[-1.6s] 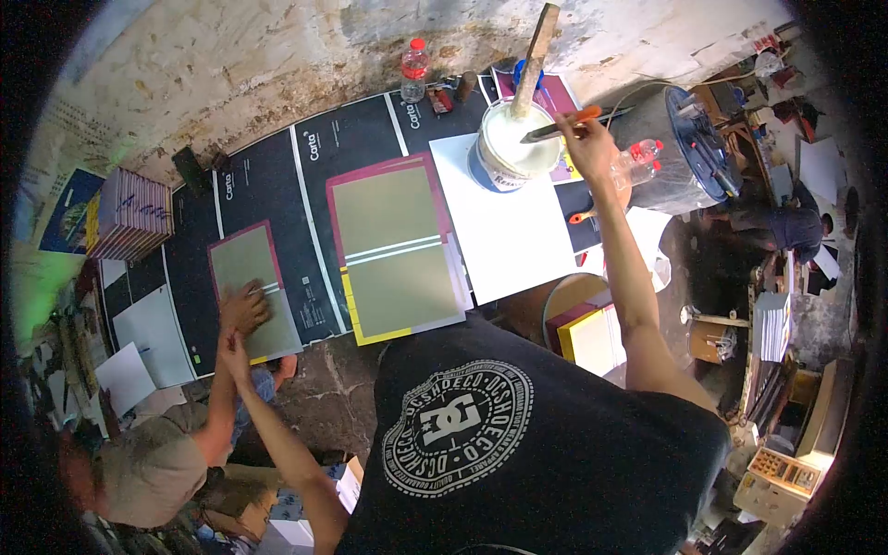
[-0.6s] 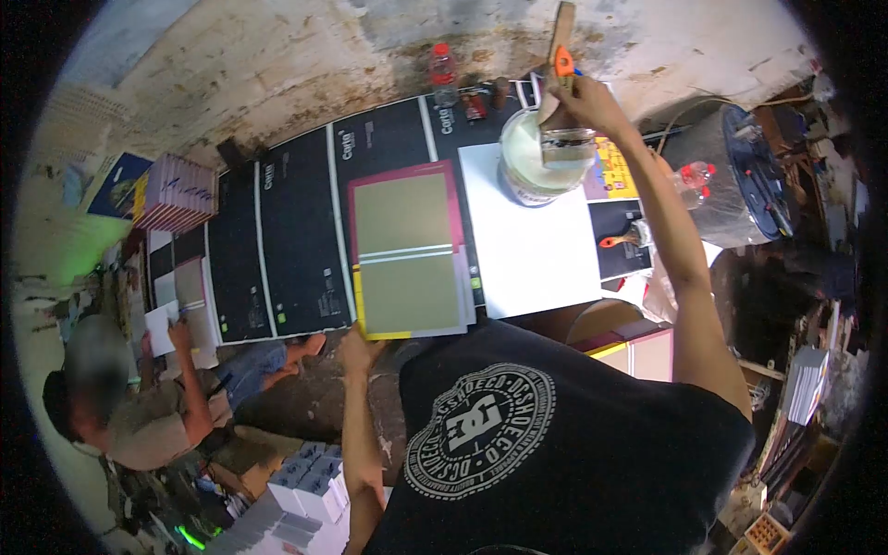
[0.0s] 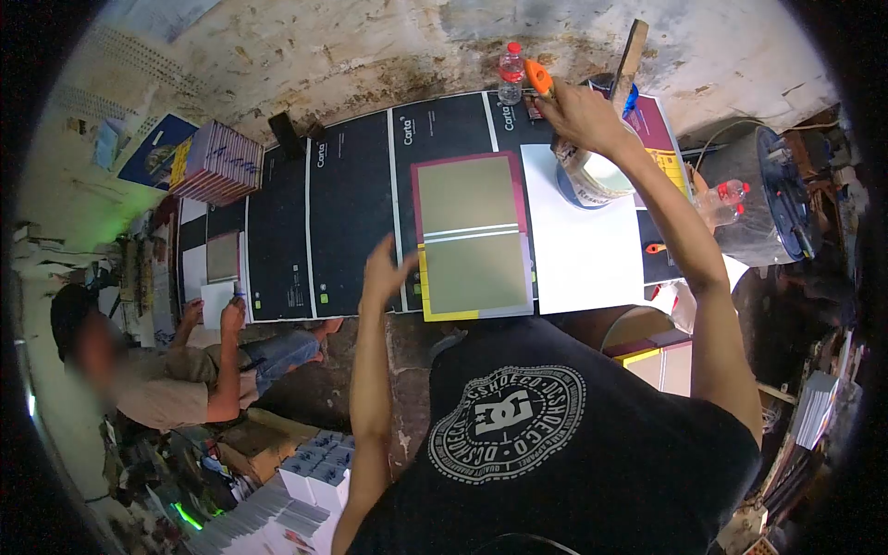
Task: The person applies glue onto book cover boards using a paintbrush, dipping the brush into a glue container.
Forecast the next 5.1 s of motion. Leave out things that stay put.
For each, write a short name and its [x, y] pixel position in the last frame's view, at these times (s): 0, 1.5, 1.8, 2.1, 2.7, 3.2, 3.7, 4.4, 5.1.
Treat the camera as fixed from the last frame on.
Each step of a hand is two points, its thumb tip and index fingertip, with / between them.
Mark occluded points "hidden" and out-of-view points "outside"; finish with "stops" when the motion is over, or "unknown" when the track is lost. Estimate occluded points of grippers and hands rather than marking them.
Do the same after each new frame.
wide paintbrush with orange-tipped handle: [566, 118] [565, 220] [483, 271] [502, 266] [466, 190] [474, 183] [523, 147] [479, 156] [429, 156]
left hand: [415, 255]/[391, 235] [451, 316]/[421, 269] [443, 318]/[424, 267] stops
right hand: [543, 102]/[553, 89] [556, 215]/[562, 219] [466, 268]/[479, 272] [497, 264]/[499, 252] [469, 196]/[459, 186] [469, 191]/[469, 184] [522, 152]/[531, 148] [476, 160]/[491, 154] [427, 156]/[433, 149]

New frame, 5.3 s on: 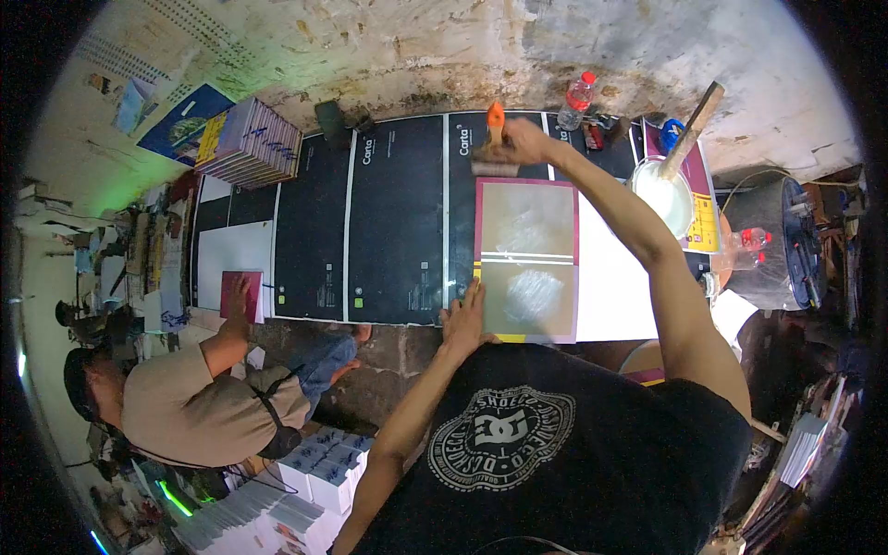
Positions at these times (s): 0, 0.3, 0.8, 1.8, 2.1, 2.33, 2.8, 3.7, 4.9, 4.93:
wide paintbrush with orange-tipped handle: [495, 143] [541, 138] [591, 213] [620, 282] [607, 265] [543, 289] [541, 320] [597, 227] [505, 221] [495, 226]
left hand: [493, 343]/[480, 286] [492, 342]/[480, 286] [492, 345]/[480, 289] [498, 344]/[481, 286] [498, 344]/[479, 286] [502, 343]/[484, 287] [496, 344]/[480, 287] [496, 342]/[479, 287] [563, 176]/[541, 192] [564, 178]/[542, 193]
right hand: [493, 158]/[496, 150] [537, 144]/[545, 140] [585, 217]/[591, 215] [607, 268]/[609, 276] [602, 260]/[603, 273] [546, 289]/[559, 292] [538, 321]/[548, 322] [580, 238]/[583, 228] [500, 231]/[497, 214] [492, 237]/[488, 220]

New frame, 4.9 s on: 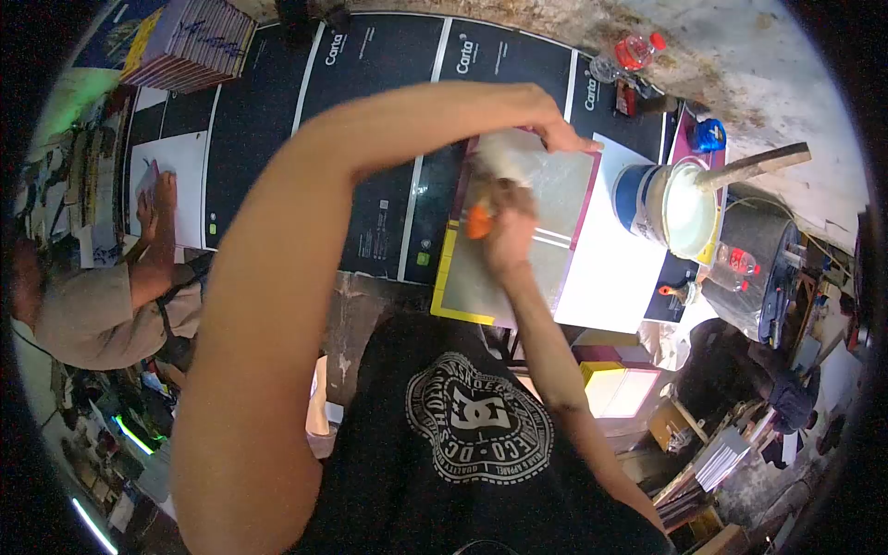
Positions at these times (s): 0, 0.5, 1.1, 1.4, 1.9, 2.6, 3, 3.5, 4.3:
wide paintbrush with orange-tipped handle: [493, 191] [437, 223] [459, 250] [514, 261] [500, 283] [442, 371] [448, 362] [484, 295] [533, 372]
left hand: [601, 155]/[558, 154] [594, 161]/[558, 152] [591, 164]/[549, 149] [598, 170]/[565, 154] [584, 171]/[563, 143] [591, 181]/[565, 139] stops
right hand: [486, 204]/[486, 181] [448, 229]/[440, 199] [463, 266]/[465, 239] [515, 270]/[516, 252] [501, 289]/[503, 259] [452, 368]/[442, 346] [456, 359]/[446, 334] [483, 306]/[474, 279] [530, 371]/[522, 351]

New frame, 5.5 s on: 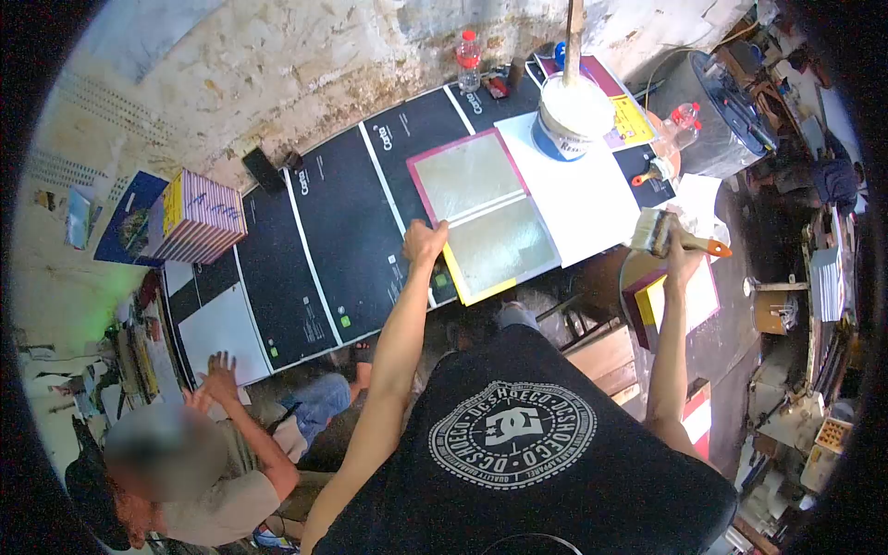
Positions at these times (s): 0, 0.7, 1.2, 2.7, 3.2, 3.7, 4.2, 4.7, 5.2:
wide paintbrush with orange-tipped handle: [677, 239] [458, 97] [499, 121] [538, 243] [579, 268] [696, 265] [637, 87] [602, 74] [590, 71]
book cover board with maroon and yellow edges: [486, 211] [467, 222] [467, 227] [472, 217] [465, 221] [353, 279] [225, 334] stops
left hand: [443, 223]/[424, 226] [428, 234]/[422, 235] [427, 231]/[423, 234] [428, 236]/[428, 240] [417, 240]/[417, 244] [312, 299]/[311, 300] [270, 295]/[265, 294] [320, 313]/[307, 304] [429, 260]/[410, 249]
right hand: [673, 226]/[678, 227] [448, 102]/[458, 102] [492, 116]/[502, 125] [531, 241]/[538, 238] [569, 266]/[580, 266] [699, 261]/[693, 259] [635, 82]/[639, 83] [596, 58]/[604, 70] [574, 60]/[583, 63]

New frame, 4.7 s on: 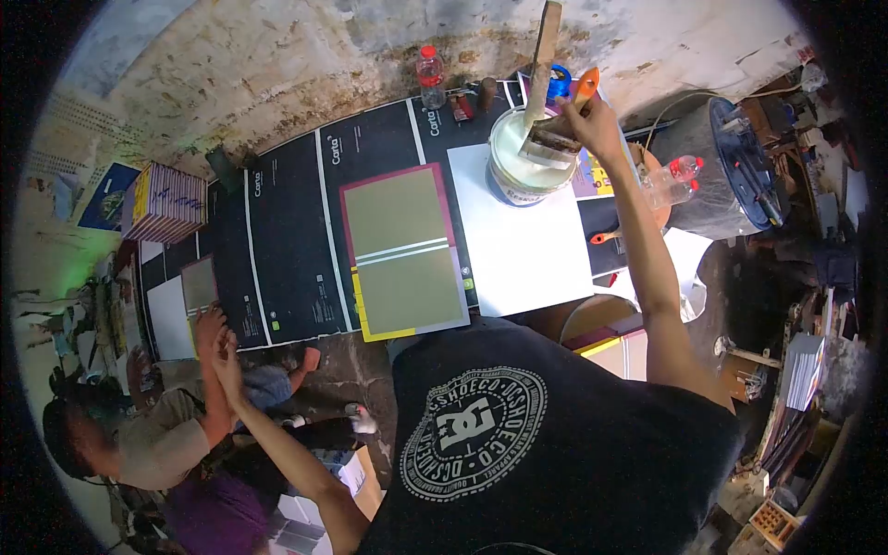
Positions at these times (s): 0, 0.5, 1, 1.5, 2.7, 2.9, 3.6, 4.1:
wide paintbrush with orange-tipped handle: [562, 122] [547, 116] [383, 201] [443, 267] [465, 251] [395, 209] [386, 190] [417, 158]
left hand: [232, 335]/[225, 323] [327, 305]/[314, 288] [379, 342]/[359, 289] [374, 347]/[356, 294] [376, 343]/[357, 289] stops
right hand: [556, 102]/[570, 115] [526, 102]/[544, 103] [374, 195]/[374, 172] [424, 263]/[436, 261] [448, 249]/[462, 250] [390, 212]/[386, 200] [371, 202]/[376, 189] [402, 171]/[410, 154]

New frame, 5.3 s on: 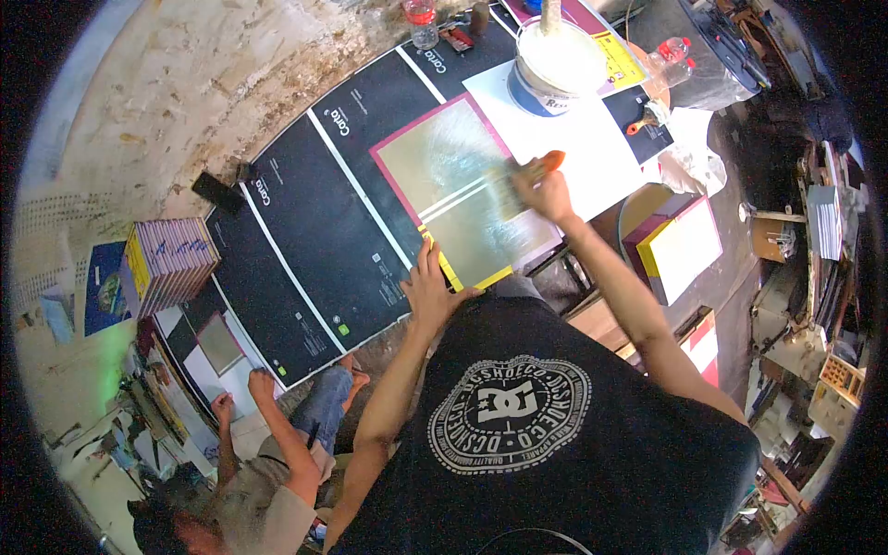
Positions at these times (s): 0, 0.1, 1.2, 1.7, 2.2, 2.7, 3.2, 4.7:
wide paintbrush with orange-tipped handle: [524, 179] [563, 166] [588, 223] [563, 167] [492, 116] [428, 145] [380, 138] [585, 199]
right hand: [513, 175]/[525, 176] [552, 166]/[563, 168] [579, 219]/[591, 231] [543, 173]/[554, 170] [489, 134]/[492, 121] [429, 149]/[432, 136] [370, 146]/[384, 129] [570, 193]/[578, 196]

